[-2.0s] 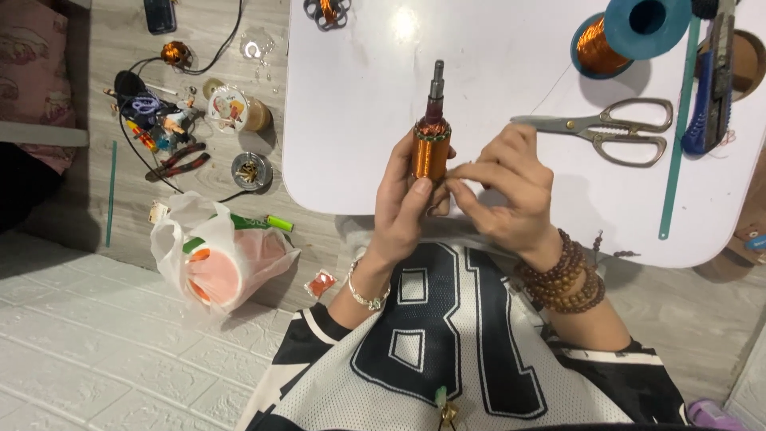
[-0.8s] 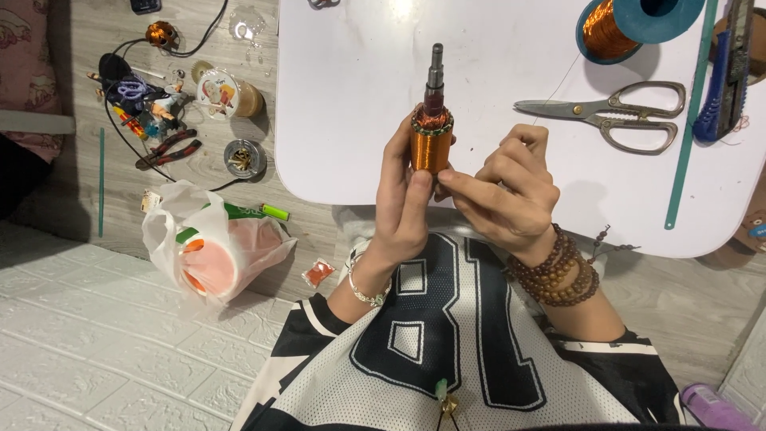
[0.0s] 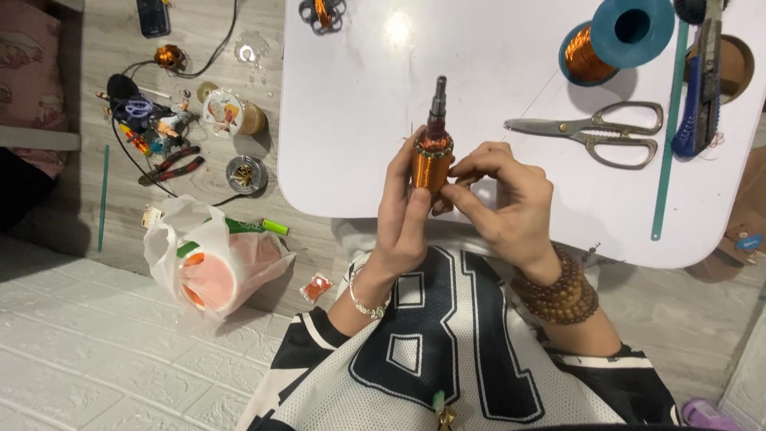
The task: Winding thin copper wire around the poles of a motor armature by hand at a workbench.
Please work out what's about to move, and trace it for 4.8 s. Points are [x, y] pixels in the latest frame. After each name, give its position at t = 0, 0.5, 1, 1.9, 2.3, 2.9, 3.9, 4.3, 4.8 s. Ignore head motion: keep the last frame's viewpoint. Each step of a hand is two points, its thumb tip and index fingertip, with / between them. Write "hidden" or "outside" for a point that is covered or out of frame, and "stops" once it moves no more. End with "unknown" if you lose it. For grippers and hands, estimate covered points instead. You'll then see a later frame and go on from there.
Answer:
copper-wound motor armature: [432, 158] [434, 156] [442, 168] [441, 167] [444, 166] [448, 159] [444, 158] [444, 157] [442, 148]
thin copper wire strand: [448, 184] [452, 198] [462, 201] [462, 200] [458, 200] [463, 195] [459, 190] [457, 188] [446, 183]
left hand: [419, 189]/[415, 135] [418, 196]/[428, 142] [425, 205]/[434, 148] [423, 203]/[427, 145] [427, 206]/[436, 147] [430, 198]/[437, 144] [441, 203]/[447, 148] [430, 191]/[447, 140] [418, 176]/[438, 134]
right hand: [445, 184]/[454, 173] [448, 198]/[450, 195] [453, 204]/[451, 207] [450, 206]/[448, 207] [456, 199]/[461, 198] [464, 190]/[466, 193] [457, 188]/[460, 189] [454, 187]/[458, 187] [443, 181]/[451, 183]

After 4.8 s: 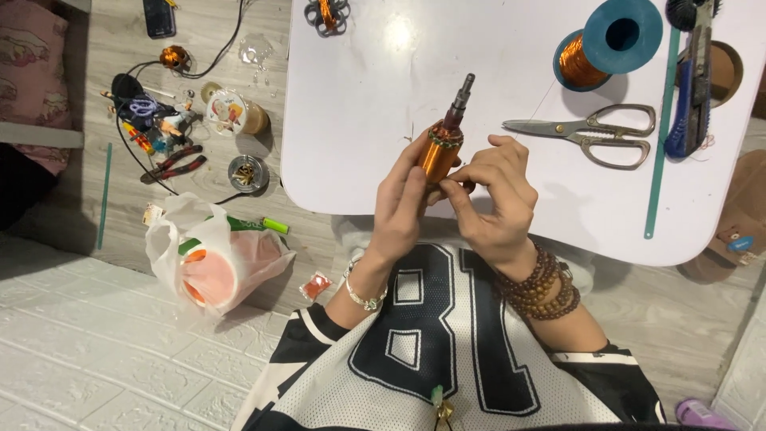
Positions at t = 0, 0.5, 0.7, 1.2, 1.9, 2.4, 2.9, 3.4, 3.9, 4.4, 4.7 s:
copper-wound motor armature: [443, 146] [440, 137] [442, 137] [446, 146] [445, 155] [475, 175] [485, 176] [484, 157] [479, 145] [458, 118] [447, 113]
thin copper wire strand: [446, 180] [448, 169] [450, 169] [452, 169] [469, 151] [493, 144] [495, 145] [498, 139] [500, 136] [487, 118] [477, 106]
left hand: [419, 172]/[438, 132] [418, 167]/[441, 127] [420, 173]/[439, 126] [431, 178]/[438, 137] [416, 178]/[444, 140] [452, 187]/[479, 156] [466, 197]/[486, 155] [468, 180]/[482, 135] [464, 166]/[474, 128] [450, 147]/[449, 102] [444, 139]/[439, 95]
right hand: [443, 177]/[451, 180] [445, 165]/[455, 169] [447, 165]/[454, 168] [449, 165]/[457, 165] [466, 149]/[472, 149] [494, 141]/[510, 126] [502, 139]/[513, 129] [496, 142]/[509, 132] [504, 140]/[508, 135] [494, 136]/[486, 114] [483, 136]/[473, 104]

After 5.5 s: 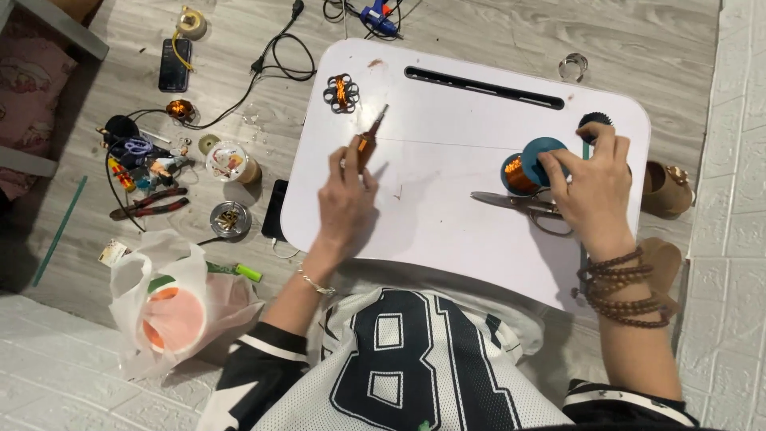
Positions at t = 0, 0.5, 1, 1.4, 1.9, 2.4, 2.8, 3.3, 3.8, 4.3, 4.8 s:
copper-wound motor armature: [365, 145] [325, 163] [364, 180] [386, 190] [413, 200] [418, 203] [420, 204] [429, 209] [427, 209] [403, 199] [387, 186]
teal spool of copper wire: [535, 166] [543, 143] stops
thin copper wire strand: [437, 144] [397, 137] [386, 196] [403, 209] [405, 237] [412, 232] [429, 225] [439, 239] [449, 227] [446, 210] [437, 222]
left hand: [362, 171]/[357, 138] [321, 189]/[311, 159] [352, 204]/[355, 171] [370, 216]/[374, 179] [393, 219]/[399, 183] [401, 221]/[409, 185] [406, 223]/[412, 188] [411, 226]/[420, 194] [415, 231]/[418, 192] [394, 219]/[401, 182] [386, 214]/[382, 171]
right hand: [543, 156]/[550, 161] [478, 151]/[478, 135] [387, 200]/[380, 198] [408, 211]/[407, 215] [409, 236]/[406, 239] [418, 237]/[410, 237] [426, 235]/[432, 207] [416, 220]/[426, 180] [421, 221]/[434, 179] [464, 211]/[464, 207] [463, 221]/[459, 228]

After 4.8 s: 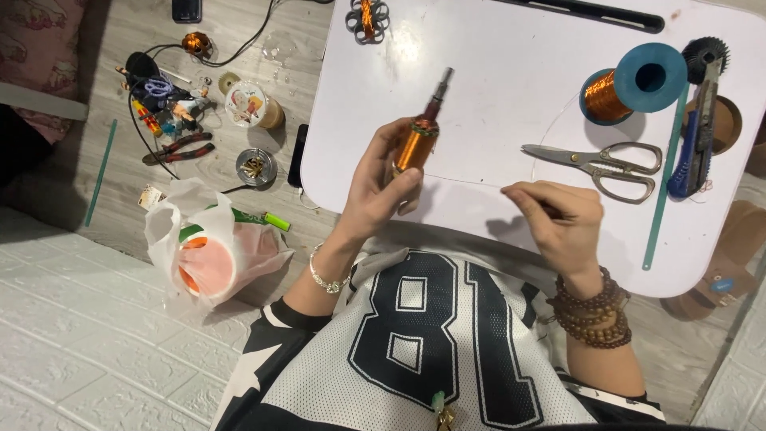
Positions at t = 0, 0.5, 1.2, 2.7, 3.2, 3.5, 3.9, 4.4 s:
copper-wound motor armature: [419, 140] [431, 144] [444, 161] [450, 174] [456, 182] [457, 183] [459, 185] [450, 163]
thin copper wire strand: [476, 184] [486, 186] [492, 193] [504, 200] [508, 208] [505, 209] [508, 212] [514, 213]
left hand: [416, 175]/[414, 120] [414, 176]/[430, 124] [423, 185]/[449, 139] [440, 207]/[454, 150] [445, 217]/[463, 160] [445, 218]/[465, 161] [450, 214]/[466, 160] [439, 191]/[453, 148]
right hand: [509, 185]/[503, 192] [515, 181]/[509, 189] [516, 185]/[508, 190] [535, 194]/[533, 195] [543, 200]/[540, 202] [539, 201]/[536, 203] [541, 204]/[537, 205] [551, 214]/[551, 213]

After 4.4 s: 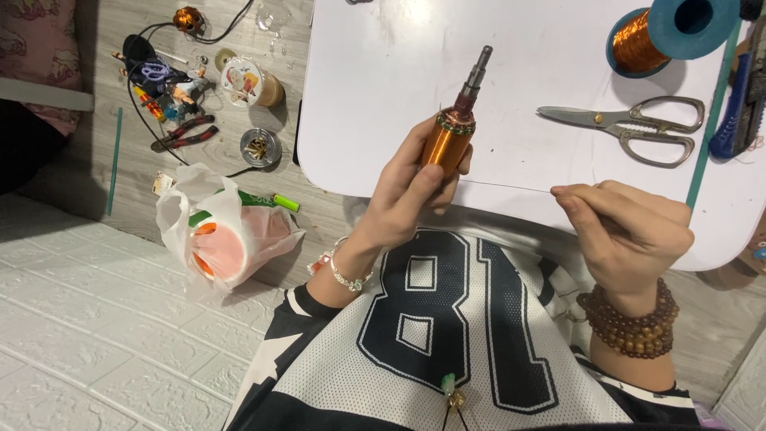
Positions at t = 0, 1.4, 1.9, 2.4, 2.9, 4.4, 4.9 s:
copper-wound motor armature: [450, 136] [494, 200] [481, 182] [470, 145] [463, 153] [482, 193] [479, 199]
thin copper wire strand: [524, 188] [513, 153] [520, 161] [506, 169] [504, 173] [542, 175] [541, 183]
left hand: [437, 168]/[454, 119] [475, 222]/[494, 174] [470, 206]/[478, 166] [463, 165]/[462, 126] [461, 179]/[456, 125] [481, 220]/[470, 168] [471, 228]/[469, 167]
right hand: [566, 188]/[566, 186] [519, 144]/[528, 135] [525, 166]/[538, 156] [514, 181]/[522, 177] [517, 183]/[513, 186] [498, 202]/[508, 207] [495, 213]/[511, 212]

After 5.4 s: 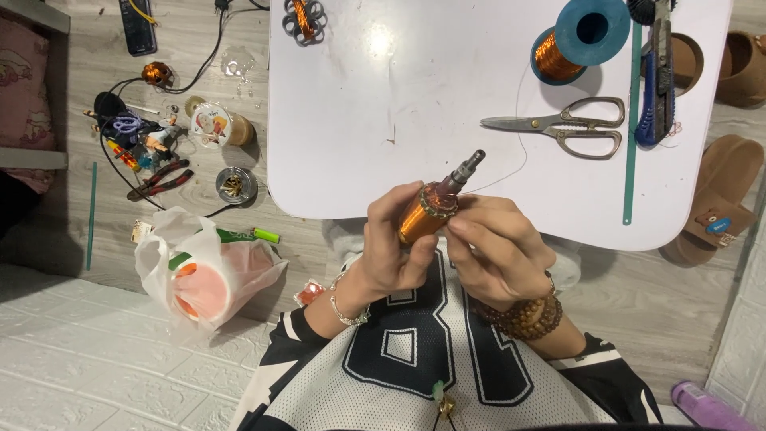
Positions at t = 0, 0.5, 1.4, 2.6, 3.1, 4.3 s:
copper-wound motor armature: [431, 210] [432, 210] [442, 193] [431, 195] [429, 199] [445, 182]
thin copper wire strand: [483, 188] [488, 182] [468, 204] [460, 199] [459, 194] [456, 169]
left hand: [424, 235]/[412, 184] [414, 239]/[437, 188] [443, 216]/[428, 179] [419, 218]/[422, 166] [410, 218]/[435, 177] [441, 202]/[440, 165]
right hand: [442, 228]/[454, 225] [450, 218]/[461, 213] [481, 213]/[479, 201] [464, 197]/[461, 196] [454, 183]/[453, 192] [457, 172]/[465, 162]

